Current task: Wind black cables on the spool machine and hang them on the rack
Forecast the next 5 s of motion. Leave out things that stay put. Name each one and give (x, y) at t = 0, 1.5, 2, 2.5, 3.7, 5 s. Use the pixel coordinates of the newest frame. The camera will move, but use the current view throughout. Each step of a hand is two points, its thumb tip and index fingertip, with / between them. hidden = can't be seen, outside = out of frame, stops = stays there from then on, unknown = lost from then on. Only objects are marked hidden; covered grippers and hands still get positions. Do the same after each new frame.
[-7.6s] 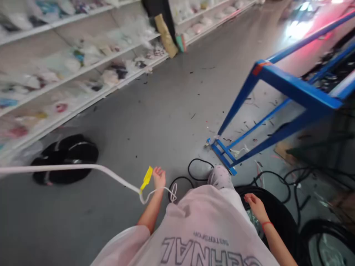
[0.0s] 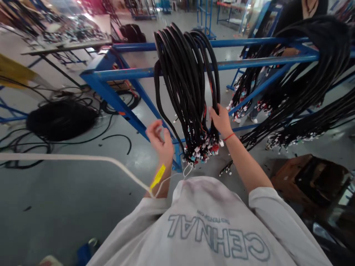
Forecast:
black cable harness with connectors: (215, 78) (178, 177) (187, 189) (299, 240) outside outside
right hand: (208, 106)/(209, 113) (182, 182)/(186, 178) (218, 182)/(219, 187) (339, 249)/(340, 238) outside outside

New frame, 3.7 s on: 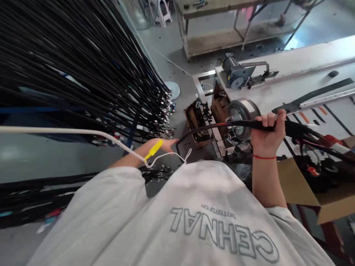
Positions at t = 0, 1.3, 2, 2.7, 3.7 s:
black cable harness with connectors: (241, 124) (229, 118) (208, 143) (229, 117) (226, 118)
left hand: (174, 151)/(178, 141) (222, 126)/(221, 129) (194, 147)/(189, 155) (226, 115)/(228, 116) (221, 120)/(222, 119)
right hand: (283, 109)/(278, 114) (231, 102)/(233, 110) (223, 121)/(225, 129) (229, 148)/(227, 137) (229, 126)/(229, 128)

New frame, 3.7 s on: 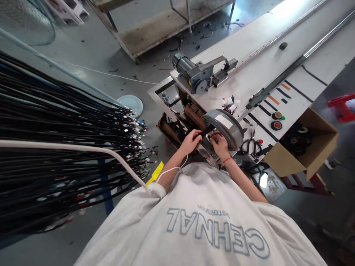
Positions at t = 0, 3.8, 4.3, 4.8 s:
black cable harness with connectors: (205, 132) (192, 146) (170, 146) (177, 156)
left hand: (202, 137)/(202, 134) (173, 163)/(172, 166) (120, 161)/(116, 166) (139, 171)/(136, 173)
right hand: (212, 139)/(212, 141) (271, 125)/(274, 122) (246, 141)/(251, 133) (245, 141)/(248, 134)

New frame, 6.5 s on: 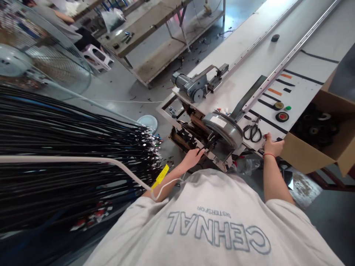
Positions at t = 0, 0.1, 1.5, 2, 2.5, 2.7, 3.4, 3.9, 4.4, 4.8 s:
black cable harness with connectors: (206, 146) (205, 147) (207, 149) (210, 145) (205, 150) (205, 155) (210, 146) (203, 156) (198, 160) (200, 158)
left hand: (204, 149)/(198, 157) (203, 150)/(198, 157) (204, 153)/(204, 156) (208, 145)/(208, 154) (208, 155)/(205, 160) (201, 161)/(199, 164) (210, 150)/(209, 152) (198, 164)/(195, 163) (182, 178)/(182, 180) (183, 178)/(183, 179)

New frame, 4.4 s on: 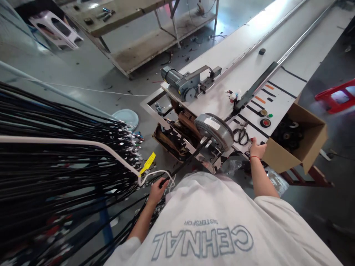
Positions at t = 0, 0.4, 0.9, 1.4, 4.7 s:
black cable harness with connectors: (186, 162) (188, 160) (189, 157) (191, 155) hidden
left hand: (168, 181)/(167, 184) (169, 182)/(168, 182) (176, 173)/(176, 172) (184, 163)/(184, 161) (172, 159)/(174, 155)

